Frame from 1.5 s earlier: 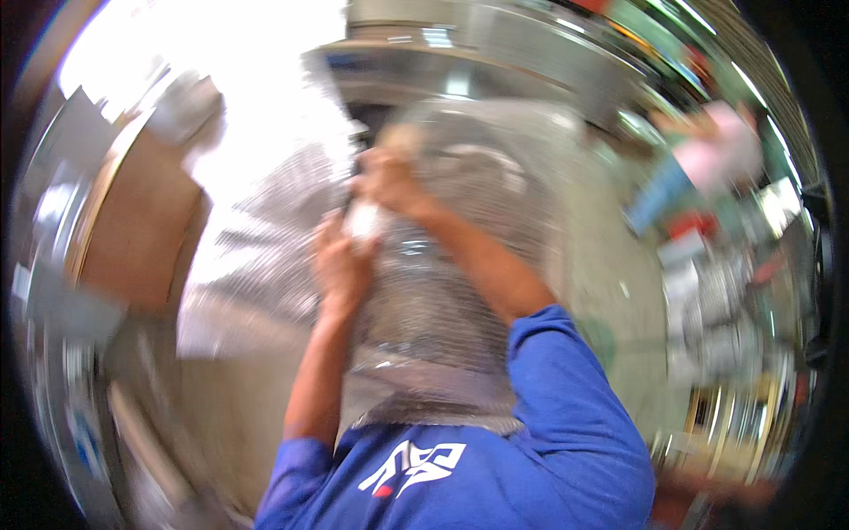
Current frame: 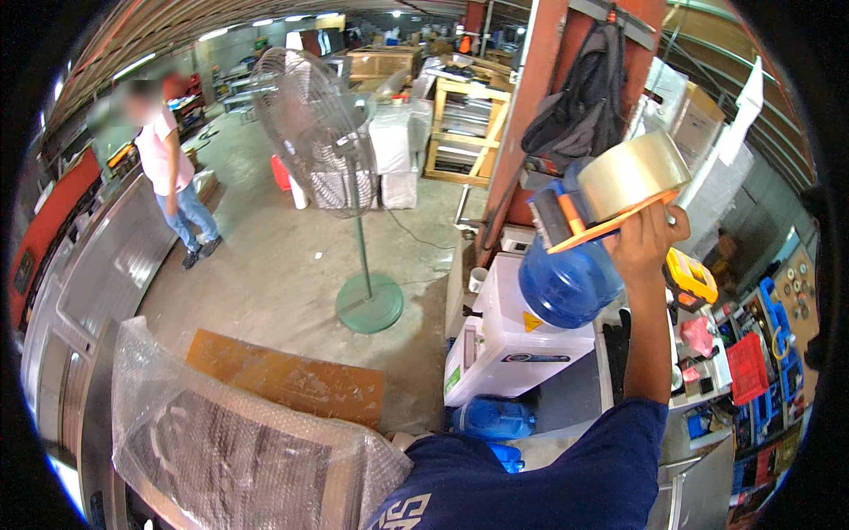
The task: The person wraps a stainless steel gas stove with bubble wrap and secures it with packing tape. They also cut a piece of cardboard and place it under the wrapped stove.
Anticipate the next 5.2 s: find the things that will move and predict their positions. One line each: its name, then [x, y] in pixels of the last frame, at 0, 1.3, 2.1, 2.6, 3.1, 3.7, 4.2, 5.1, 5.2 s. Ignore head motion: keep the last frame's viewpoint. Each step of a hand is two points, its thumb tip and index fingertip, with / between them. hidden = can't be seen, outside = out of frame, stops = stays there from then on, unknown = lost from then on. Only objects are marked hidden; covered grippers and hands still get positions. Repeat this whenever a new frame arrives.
blue and orange tape dispenser: [613, 192] outside outside outside outside outside outside outside outside
left hand: [229, 526]/outside [225, 512]/outside [228, 513]/outside [227, 516]/outside [229, 519]/outside outside outside outside outside

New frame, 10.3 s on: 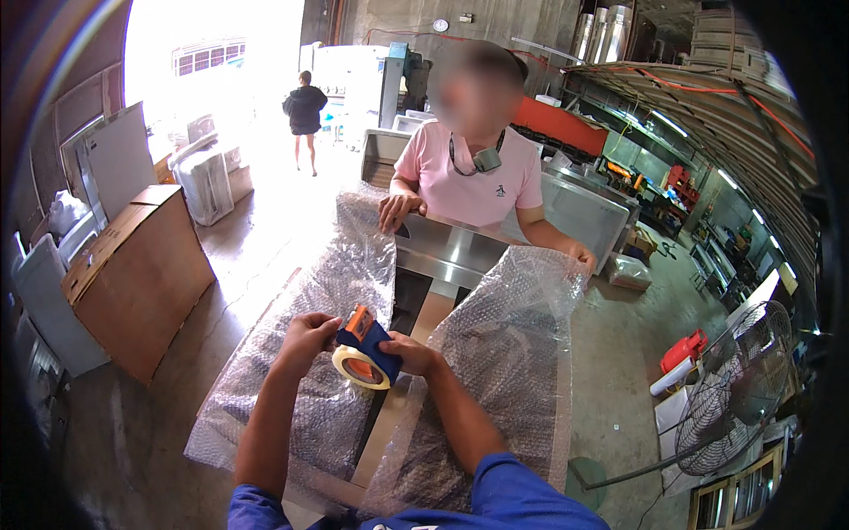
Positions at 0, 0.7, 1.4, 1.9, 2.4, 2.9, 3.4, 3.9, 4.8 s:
blue and orange tape dispenser: [365, 351] [357, 357] [356, 353] [361, 350] [354, 349] [362, 354] [400, 363] [408, 373] [414, 371]
left hand: [337, 319]/[341, 327] [329, 327]/[336, 331] [327, 323]/[334, 325] [275, 297]/[280, 302] [263, 306]/[259, 308] [310, 330]/[289, 307] [304, 333]/[281, 312] [299, 335]/[280, 310] [293, 327]/[274, 302]
right hand: [381, 344]/[361, 348] [382, 377]/[365, 369] [377, 369]/[367, 364] [374, 356]/[376, 357] [344, 335]/[366, 348] [346, 345]/[365, 350] [379, 356]/[395, 364] [379, 366]/[389, 376] [383, 361]/[394, 369]

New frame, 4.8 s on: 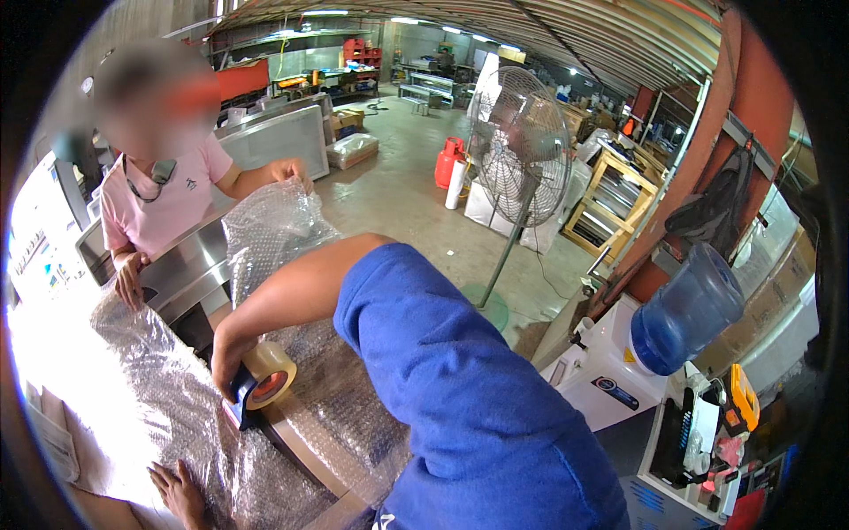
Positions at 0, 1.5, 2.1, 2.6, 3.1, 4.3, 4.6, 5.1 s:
blue and orange tape dispenser: [260, 383] [247, 380] [288, 332] [351, 298] [415, 265] [420, 296] [427, 300] [431, 302]
left hand: [177, 463]/[151, 464] [351, 370]/[293, 361] [328, 376]/[277, 372] [320, 386]/[271, 378] [314, 396]/[265, 383] [308, 370]/[268, 369] [301, 367]/[250, 380] [413, 323]/[366, 298]
right hand: [237, 404]/[249, 399] [226, 394]/[240, 384] [272, 336]/[294, 322] [343, 294]/[359, 288] [418, 260]/[425, 264] [428, 288]/[419, 303] [430, 291]/[425, 305] [429, 299]/[430, 307]

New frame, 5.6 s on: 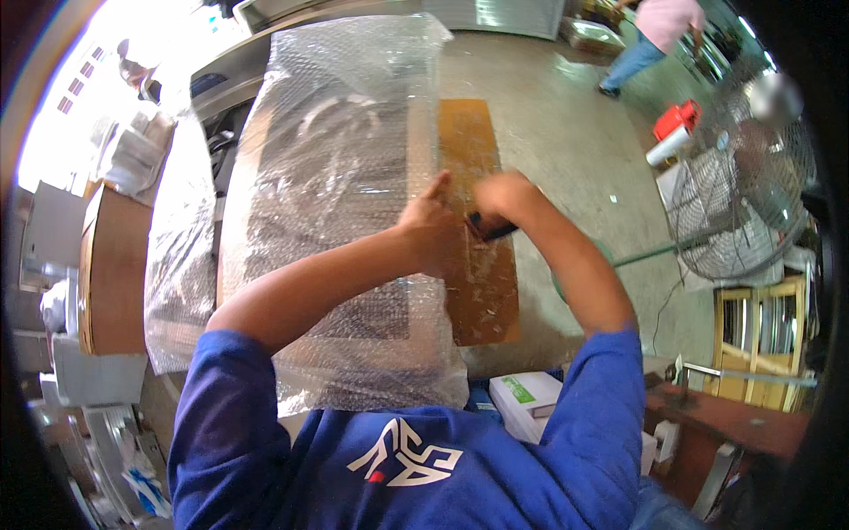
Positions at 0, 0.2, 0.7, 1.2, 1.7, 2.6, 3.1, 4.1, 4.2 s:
blue and orange tape dispenser: [491, 223] [512, 253] [563, 223] [384, 183] [331, 216] stops
bubble wrap sheet: [183, 245] [183, 245] [183, 245] [183, 245] [183, 245] [198, 255] [188, 262] [212, 242] [216, 240]
left hand: [452, 264]/[453, 220] [466, 266]/[470, 232] [248, 227]/[233, 184] [205, 308]/[188, 271] [181, 338]/[170, 318] [188, 322]/[200, 333] [186, 324]/[200, 330] [189, 333]/[194, 337] [190, 331]/[195, 336]
right hand: [488, 228]/[500, 212] [501, 251]/[528, 259] [561, 227]/[569, 238] [370, 199]/[409, 176] [211, 372]/[207, 358] [221, 325]/[207, 313] [187, 340]/[184, 338] [229, 348]/[258, 344] [233, 346]/[261, 342]

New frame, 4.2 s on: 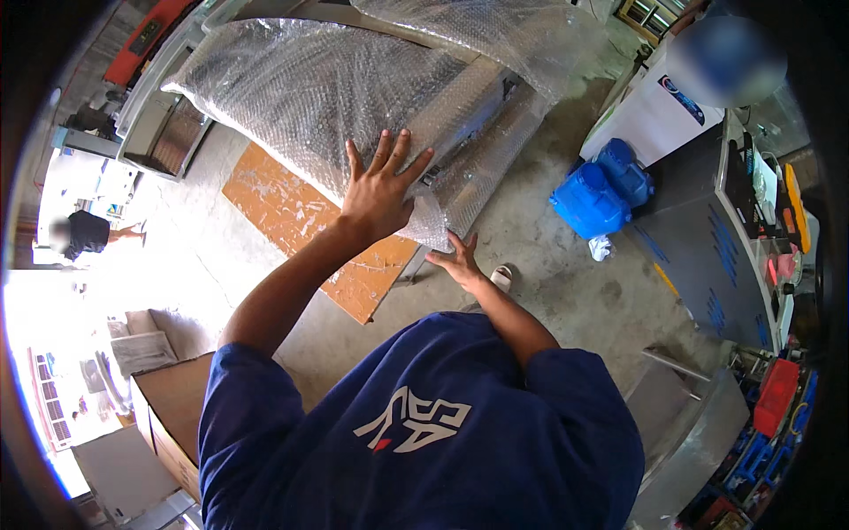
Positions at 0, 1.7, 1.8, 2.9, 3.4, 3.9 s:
bubble wrap sheet: [352, 106] [329, 106] [336, 98] [333, 99] [324, 106] [320, 104]
left hand: [403, 200]/[432, 148] [413, 198]/[414, 152] [414, 197]/[414, 155] [338, 206]/[387, 195] [323, 175]/[352, 169] [324, 182]/[350, 178]
right hand: [428, 257]/[444, 228] [368, 224]/[374, 208] [371, 223]/[376, 209] [401, 255]/[402, 245] [459, 5]/outside [456, 11]/outside

